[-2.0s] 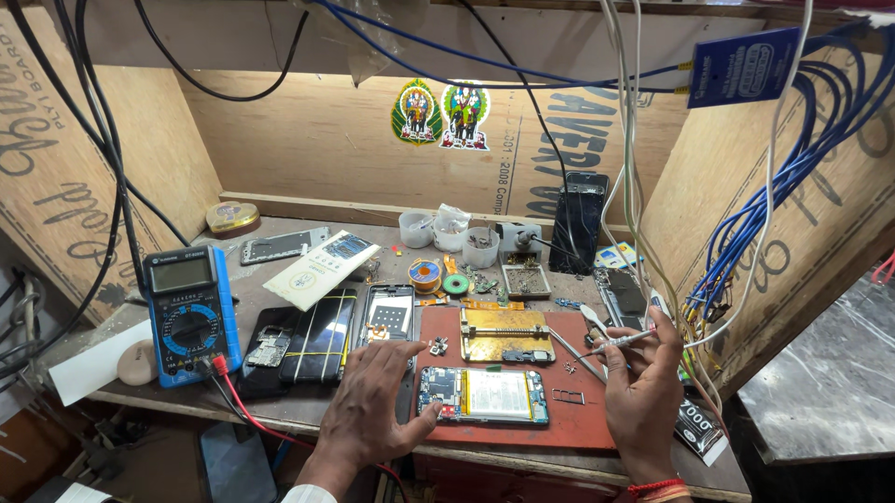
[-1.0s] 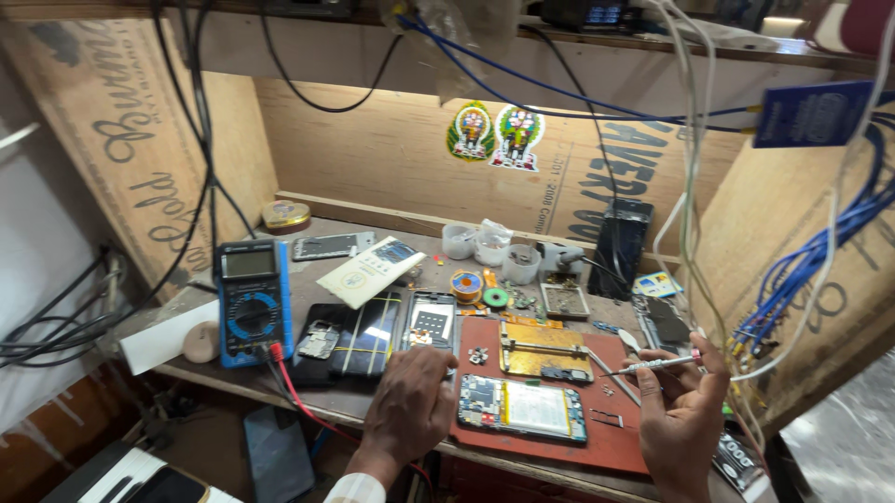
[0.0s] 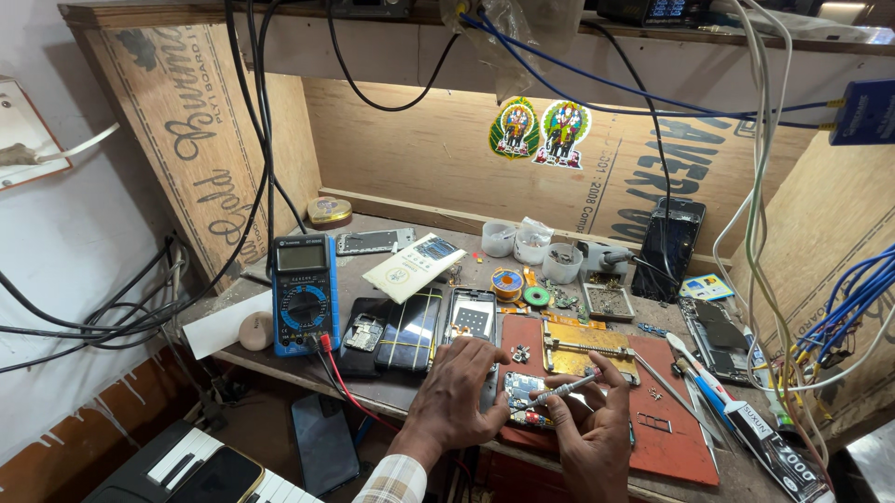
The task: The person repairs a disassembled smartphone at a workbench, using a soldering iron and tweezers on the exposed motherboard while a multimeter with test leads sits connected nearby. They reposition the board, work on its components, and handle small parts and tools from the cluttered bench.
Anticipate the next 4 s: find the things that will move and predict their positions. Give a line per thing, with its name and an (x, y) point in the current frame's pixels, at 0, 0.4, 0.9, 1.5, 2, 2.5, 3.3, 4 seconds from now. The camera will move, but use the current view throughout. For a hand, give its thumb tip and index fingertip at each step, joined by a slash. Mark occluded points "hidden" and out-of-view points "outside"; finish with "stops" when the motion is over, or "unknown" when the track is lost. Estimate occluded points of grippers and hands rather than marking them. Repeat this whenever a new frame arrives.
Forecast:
left hand: (500, 395)/(504, 362) (499, 398)/(502, 360) (504, 413)/(504, 360) (501, 409)/(498, 358) (491, 398)/(496, 356) (499, 408)/(499, 367) (491, 400)/(492, 388) (489, 393)/(489, 384)

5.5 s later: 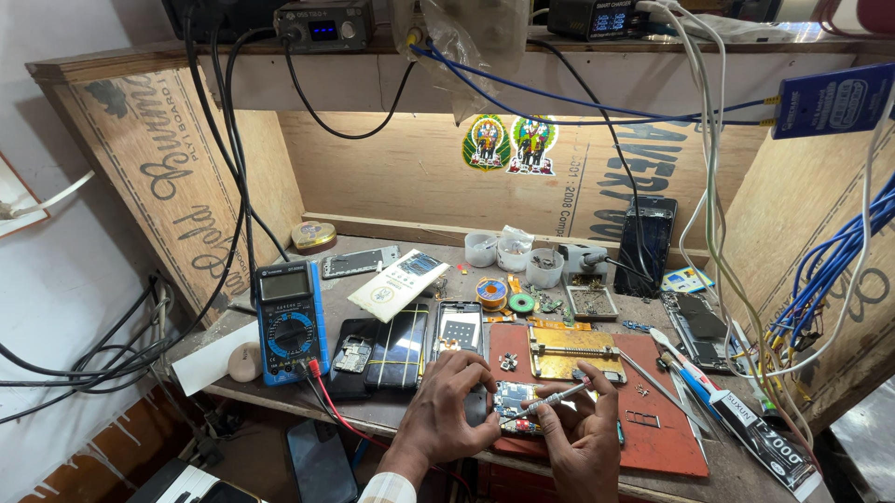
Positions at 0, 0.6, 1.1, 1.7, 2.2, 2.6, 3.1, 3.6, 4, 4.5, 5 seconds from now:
silver precision screwdriver: (554, 398) (552, 396) (543, 388) (517, 382) (509, 385) (509, 380) (509, 383) (507, 385) (511, 382) stops
left hand: (494, 417)/(486, 395) (488, 407)/(484, 387) (490, 406)/(484, 388) (484, 398)/(481, 382) stops
right hand: (545, 407)/(578, 365) (541, 404)/(577, 360) (533, 398)/(564, 347) (511, 407)/(518, 350) (505, 403)/(508, 352) (511, 402)/(511, 350) (506, 402)/(511, 350) (508, 404)/(505, 353) (507, 399)/(509, 350) (510, 399)/(508, 346) (502, 408)/(516, 346)

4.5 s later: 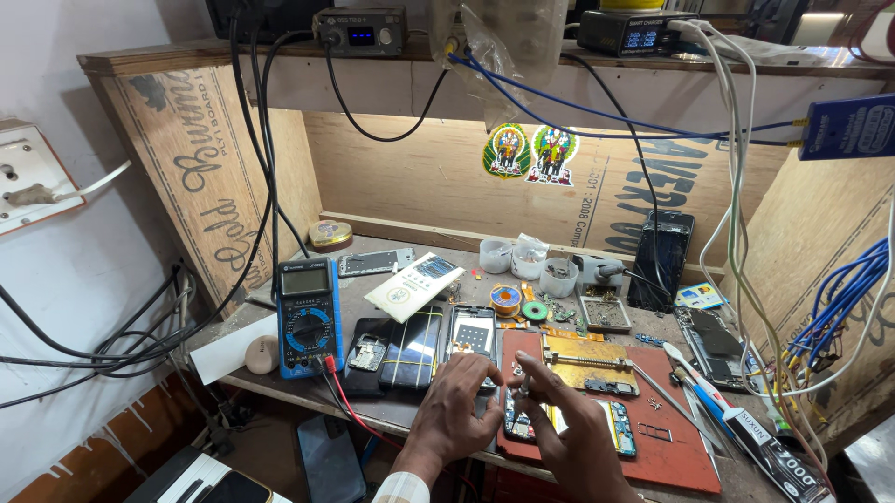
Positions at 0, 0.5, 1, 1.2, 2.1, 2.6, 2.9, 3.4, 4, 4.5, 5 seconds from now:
silver precision screwdriver: (522, 387) (525, 388) (527, 391) (528, 390) (527, 389) (516, 393) (517, 393) (517, 395) (618, 380) (709, 384) (709, 386)
right hand: (521, 406)/(521, 352) (513, 414)/(530, 354) (514, 414)/(526, 355) (523, 414)/(529, 354) (523, 411)/(526, 356) (521, 416)/(513, 360) (518, 417)/(513, 362) (525, 417)/(513, 365) (616, 393)/(659, 351) (698, 393)/(754, 357) (695, 395)/(751, 358)

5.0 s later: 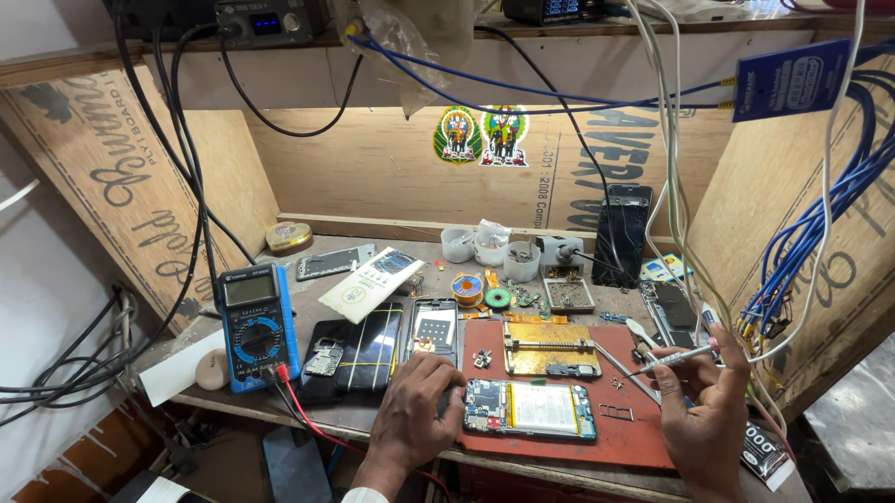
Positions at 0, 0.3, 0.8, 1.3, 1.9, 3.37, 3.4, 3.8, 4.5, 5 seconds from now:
silver precision screwdriver: (673, 359) (668, 360) (659, 360) (659, 361) (660, 361) (533, 379) (533, 378) (534, 379) (525, 377) (527, 375)
right hand: (660, 370)/(712, 328) (659, 372)/(711, 327) (651, 366)/(696, 319) (650, 370)/(693, 318) (656, 368)/(698, 318) (531, 388)/(560, 332) (531, 389)/(560, 333) (531, 389)/(559, 333) (520, 386)/(547, 326) (523, 385)/(550, 325)

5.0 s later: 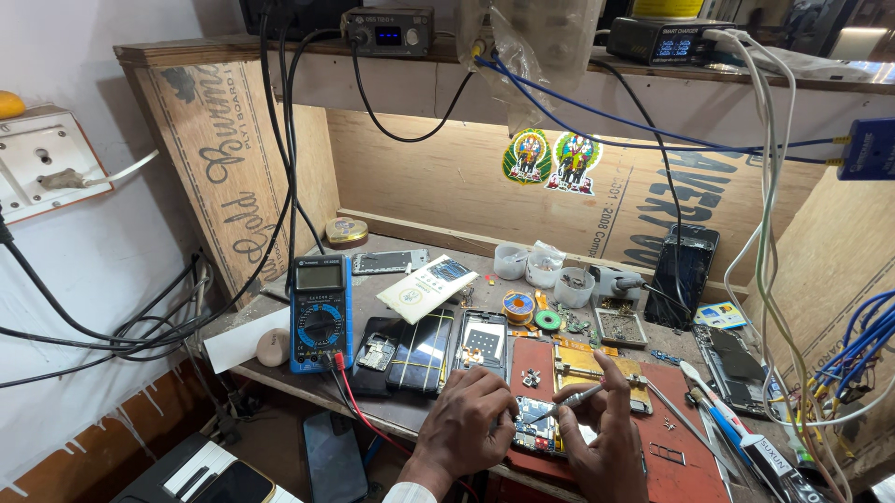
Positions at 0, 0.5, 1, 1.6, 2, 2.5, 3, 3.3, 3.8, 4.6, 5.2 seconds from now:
left hand: (505, 417)/(506, 416) (509, 424)/(513, 421) (512, 435)/(523, 429) (512, 432)/(519, 429) (511, 429)/(517, 427) (512, 430)/(518, 427) (507, 426)/(515, 419) (508, 426)/(514, 420) (508, 427)/(516, 423) (507, 434)/(520, 426) (511, 437)/(520, 428)
right hand: (564, 410)/(599, 354) (567, 411)/(605, 358) (572, 410)/(617, 363) (569, 412)/(611, 363) (571, 413)/(612, 365) (569, 412)/(610, 364) (557, 415)/(593, 358) (561, 412)/(597, 356) (571, 408)/(613, 360) (566, 411)/(604, 362) (571, 410)/(614, 364)

